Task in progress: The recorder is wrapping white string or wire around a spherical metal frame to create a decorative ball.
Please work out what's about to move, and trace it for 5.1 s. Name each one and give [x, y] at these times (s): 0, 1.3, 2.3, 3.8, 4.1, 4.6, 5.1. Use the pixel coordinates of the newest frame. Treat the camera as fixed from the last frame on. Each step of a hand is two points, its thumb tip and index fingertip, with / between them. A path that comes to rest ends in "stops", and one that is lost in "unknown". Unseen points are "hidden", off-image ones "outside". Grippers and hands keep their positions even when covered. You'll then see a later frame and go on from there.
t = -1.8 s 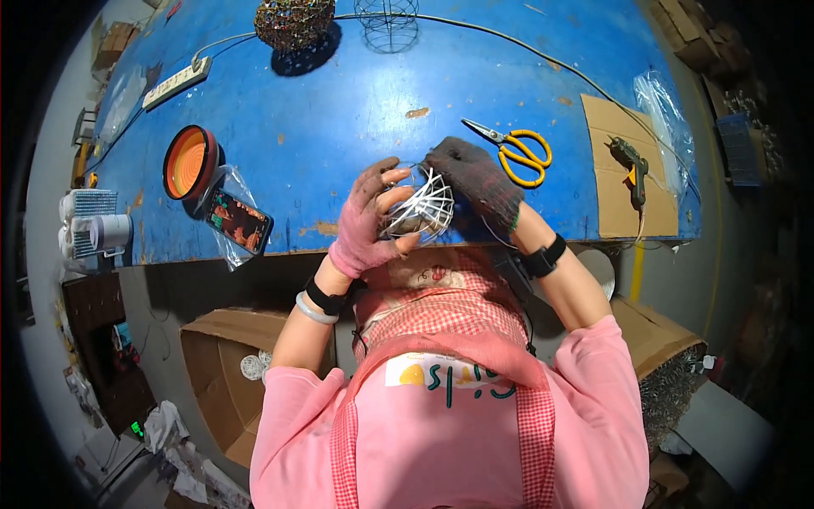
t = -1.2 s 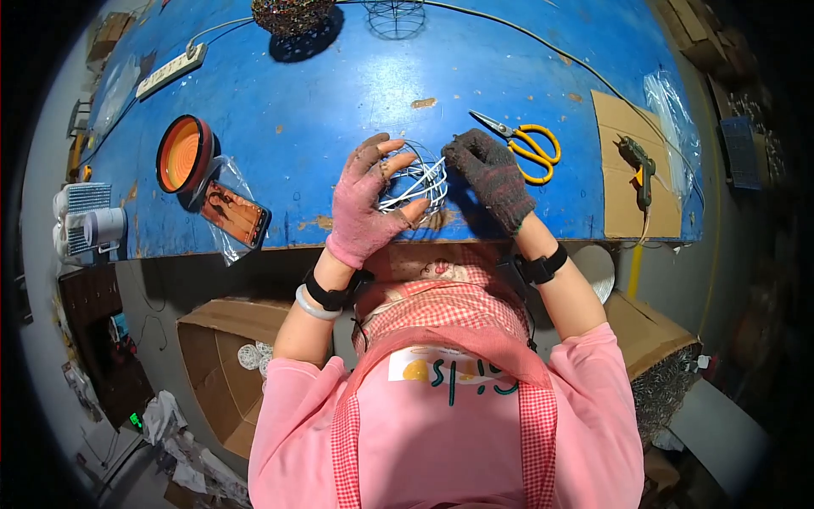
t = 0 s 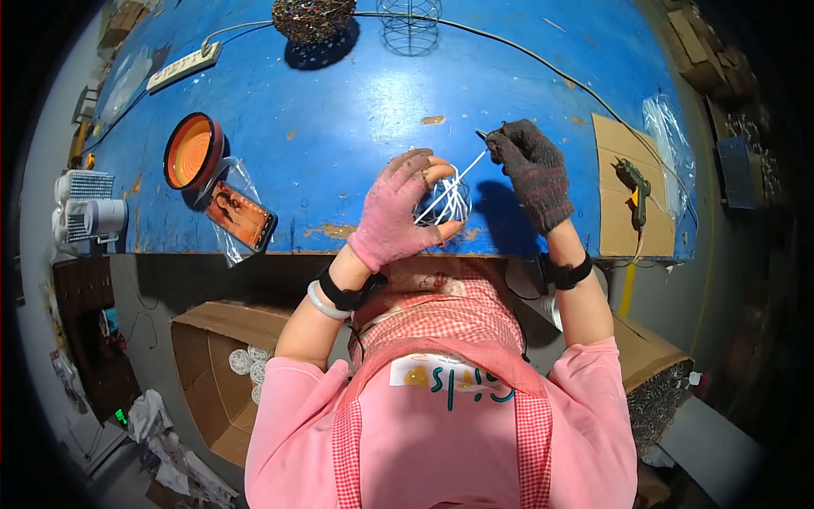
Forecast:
wire ball frame with white string: [436, 199] [433, 208] [430, 199] [404, 190] [403, 193] [434, 190] [431, 200]
left hand: [454, 222]/[452, 174] [451, 224]/[435, 158] [441, 218]/[415, 164] [411, 208]/[393, 160] [410, 211]/[388, 162] [444, 225]/[420, 143] [441, 228]/[444, 183]
right hand: [496, 138]/[494, 142] [443, 174]/[446, 167] [459, 165]/[463, 165] [474, 183]/[471, 184] [440, 193]/[436, 181] [457, 213]/[452, 197] [476, 163]/[476, 149]

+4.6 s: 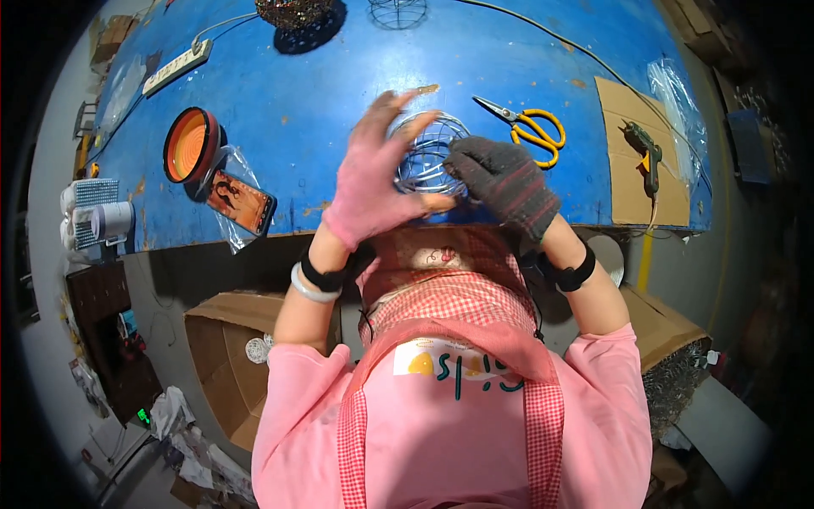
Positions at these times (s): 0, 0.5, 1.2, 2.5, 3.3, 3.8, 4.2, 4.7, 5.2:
wire ball frame with white string: [430, 157] [429, 168] [417, 175] [401, 179] [393, 188] [379, 198] [390, 180] [391, 179] [378, 192]
left hand: [444, 193]/[412, 110] [442, 197]/[441, 149] [434, 215]/[413, 129] [423, 197]/[412, 145] [408, 203]/[400, 158] [390, 222]/[369, 173] [412, 199]/[401, 143] [403, 205]/[394, 155] [394, 227]/[372, 180]
right hand: [458, 181]/[451, 165] [476, 129]/[475, 115] [439, 182]/[430, 168] [426, 179]/[422, 153] [426, 172]/[411, 164] [413, 178]/[393, 168] [412, 191]/[409, 163] [438, 134]/[444, 126] [411, 173]/[403, 168]

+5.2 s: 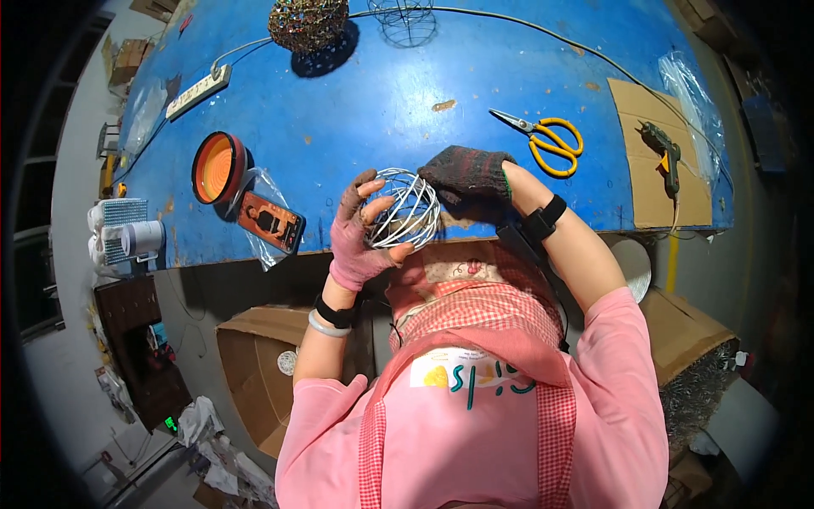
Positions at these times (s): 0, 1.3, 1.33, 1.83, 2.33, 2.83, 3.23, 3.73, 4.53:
wire ball frame with white string: [402, 209] [430, 192] [429, 191] [419, 194] [417, 202] [405, 198] [389, 203] [422, 201] [407, 211]
left hand: [419, 242]/[396, 197] [445, 220]/[434, 165] [445, 220]/[434, 165] [434, 227]/[415, 172] [433, 206]/[419, 161] [415, 213]/[398, 169] [377, 223]/[363, 166] [437, 206]/[431, 158] [414, 227]/[402, 176]
right hand: [435, 187]/[427, 183] [472, 157]/[476, 143] [473, 154]/[477, 141] [448, 176]/[432, 166] [434, 189]/[437, 169] [447, 186]/[437, 173] [439, 201]/[419, 190] [453, 202]/[452, 175] [456, 212]/[443, 194]

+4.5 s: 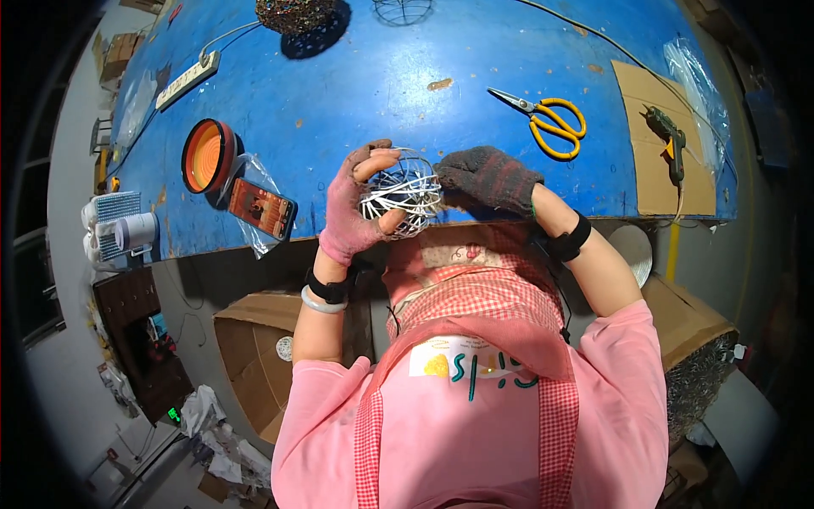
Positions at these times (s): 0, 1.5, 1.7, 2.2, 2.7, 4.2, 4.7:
wire ball frame with white string: [401, 196] [404, 201] [395, 203] [389, 207] [418, 196] [394, 196] [418, 167]
left hand: [409, 213]/[395, 159] [424, 221]/[408, 171] [407, 224]/[391, 177] [393, 235]/[381, 185] [433, 207]/[413, 144] [390, 217]/[378, 165] [400, 199]/[379, 153]
right hand: [453, 196]/[439, 177] [433, 165]/[432, 150] [433, 177]/[416, 164] [437, 200]/[411, 182] [432, 180]/[423, 162] [446, 183]/[428, 175] [459, 147]/[453, 136]

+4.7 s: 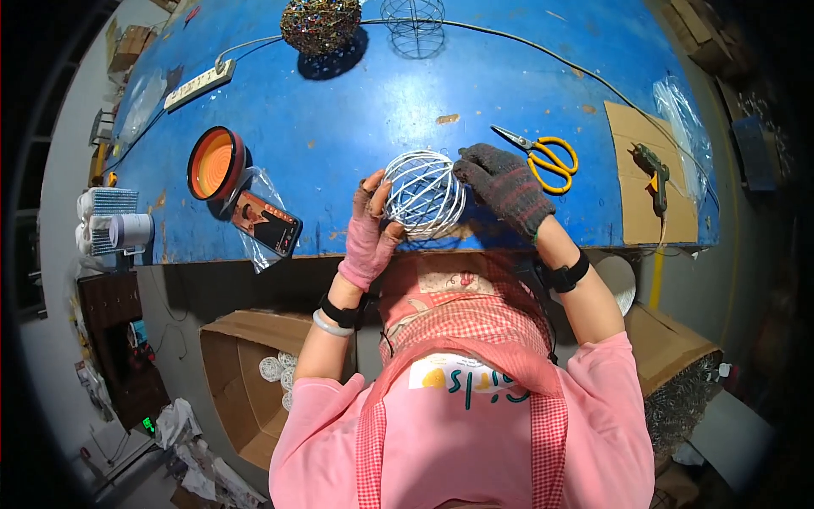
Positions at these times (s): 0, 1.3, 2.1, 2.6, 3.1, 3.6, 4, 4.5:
wire ball frame with white string: [424, 195] [368, 199] [414, 175] [433, 184] [431, 202] [432, 207] [439, 210] [430, 212]
left hand: [404, 224]/[388, 179] [318, 214]/[350, 170] [385, 193]/[384, 159] [345, 153]/[403, 162] [424, 181]/[429, 160] [442, 245]/[450, 179] [447, 247]/[457, 186] [454, 249]/[448, 193]
right hand: [461, 179]/[455, 168] [475, 218]/[463, 210] [459, 215]/[449, 193] [481, 198]/[479, 179] [456, 231]/[459, 203] [518, 243]/[517, 224] [477, 174]/[465, 163] [446, 197]/[433, 171]

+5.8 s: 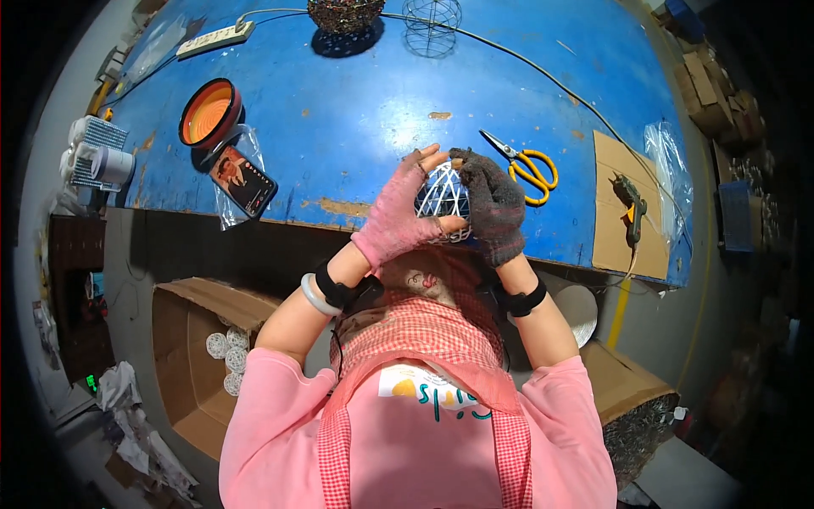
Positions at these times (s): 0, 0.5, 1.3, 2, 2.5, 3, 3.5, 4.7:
wire ball frame with white string: [441, 201] [449, 210] [457, 204] [467, 198] [457, 193] [458, 207] [460, 199] [467, 201]
left hand: [461, 228]/[441, 146] [445, 257]/[455, 188] [464, 235]/[456, 173] [471, 233]/[474, 171] [467, 236]/[456, 142] [466, 246]/[476, 190] [467, 230]/[473, 152] [479, 234]/[475, 154]
right hand: [469, 167]/[460, 155] [474, 170]/[460, 165] [471, 169]/[462, 153] [507, 148]/[498, 144] [488, 170]/[480, 158] [467, 177]/[462, 167] [479, 179]/[477, 160] [482, 183]/[477, 165]

